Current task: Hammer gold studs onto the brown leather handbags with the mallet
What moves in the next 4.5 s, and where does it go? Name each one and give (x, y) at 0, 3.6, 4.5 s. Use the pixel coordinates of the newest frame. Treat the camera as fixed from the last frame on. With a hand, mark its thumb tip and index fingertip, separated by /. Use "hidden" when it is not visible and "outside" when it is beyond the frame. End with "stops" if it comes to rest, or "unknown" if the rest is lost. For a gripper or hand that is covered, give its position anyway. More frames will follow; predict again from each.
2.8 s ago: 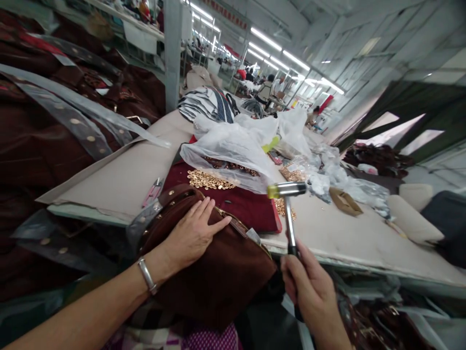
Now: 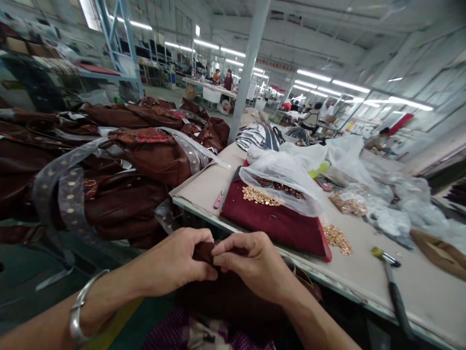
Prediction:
brown leather handbag: (233, 297) hidden (296, 316)
left hand: (213, 273)/(208, 262) (262, 305)/(255, 298) (260, 311)/(259, 304)
right hand: (216, 260)/(211, 260) (259, 206)/(258, 207) (255, 202)/(257, 203)

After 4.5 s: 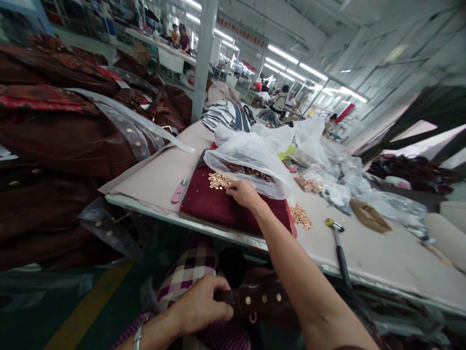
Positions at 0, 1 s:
brown leather handbag: (266, 306) (282, 305)
left hand: (229, 314)/(229, 302) (244, 327)/(241, 318)
right hand: (224, 191)/(226, 191) (244, 318)/(244, 322)

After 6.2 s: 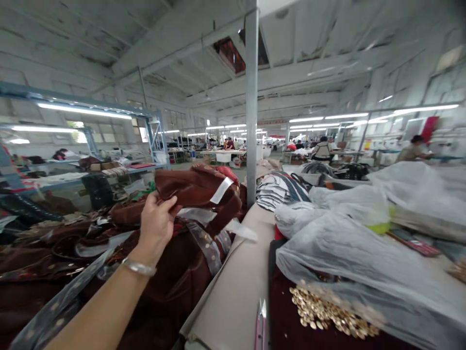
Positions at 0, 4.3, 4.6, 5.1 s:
brown leather handbag: (197, 196) outside hidden hidden
left hand: (177, 198)/(166, 190) outside unknown

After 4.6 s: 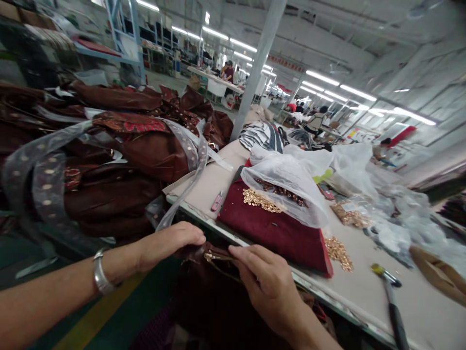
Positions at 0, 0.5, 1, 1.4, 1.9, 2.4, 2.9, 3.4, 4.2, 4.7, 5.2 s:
mallet with black handle: (392, 302) (392, 302) (392, 302) (392, 302) (392, 302) (392, 302) (392, 302) (396, 299) (297, 257) (394, 295) (396, 306)
brown leather handbag: (218, 297) (208, 314) (204, 316) (206, 311) (221, 282) (237, 273) (260, 260) (258, 263) (251, 271) (259, 249) (254, 254)
brown leather zipper pull tab: (222, 253) (216, 269) (214, 271) (216, 270) (262, 278) hidden hidden hidden hidden hidden hidden
right hand: (240, 259)/(227, 250) (240, 284)/(224, 275) (239, 284)/(224, 276) (242, 287)/(226, 276) (277, 290)/(268, 289) (257, 258)/(259, 265) (304, 244)/(299, 242) (401, 319)/(398, 315) (310, 290)/(302, 262) (394, 301)/(390, 290) (334, 256)/(329, 256)

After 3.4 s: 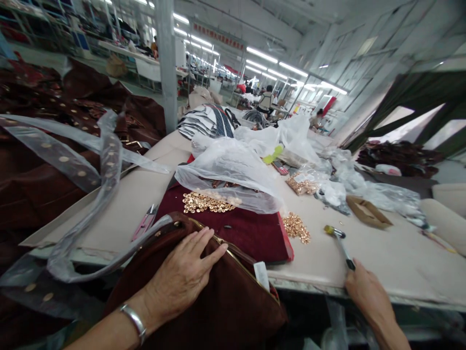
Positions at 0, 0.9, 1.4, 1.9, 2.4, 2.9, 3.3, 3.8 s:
mallet with black handle: (345, 253) (257, 259) (343, 253) (346, 261) stops
brown leather handbag: (208, 297) (201, 311) (206, 278) (189, 300) (160, 339) outside outside outside
left hand: (202, 262)/(227, 247) (204, 265)/(227, 248) (210, 269)/(225, 249) unknown
right hand: (351, 272)/(349, 266) (272, 301)/(261, 268) (345, 263)/(340, 251) (294, 236)/(290, 236) (296, 241)/(294, 245) (306, 254)/(299, 252) (266, 272)/(265, 258) outside

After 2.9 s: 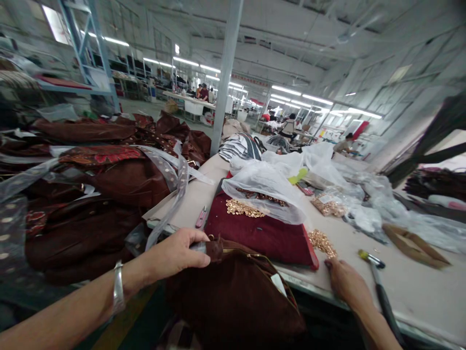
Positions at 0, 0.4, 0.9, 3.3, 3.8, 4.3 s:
brown leather handbag: (233, 297) (229, 303) (218, 311) (259, 301) (257, 316) (255, 335)
left hand: (210, 262)/(210, 257) (207, 274)/(209, 269) (204, 281)/(210, 279) unknown
right hand: (332, 266)/(325, 265) (293, 256)/(292, 251) (213, 275)/(210, 271) (264, 302)/(259, 287) (228, 212)/(225, 213) (245, 315)/(246, 317)

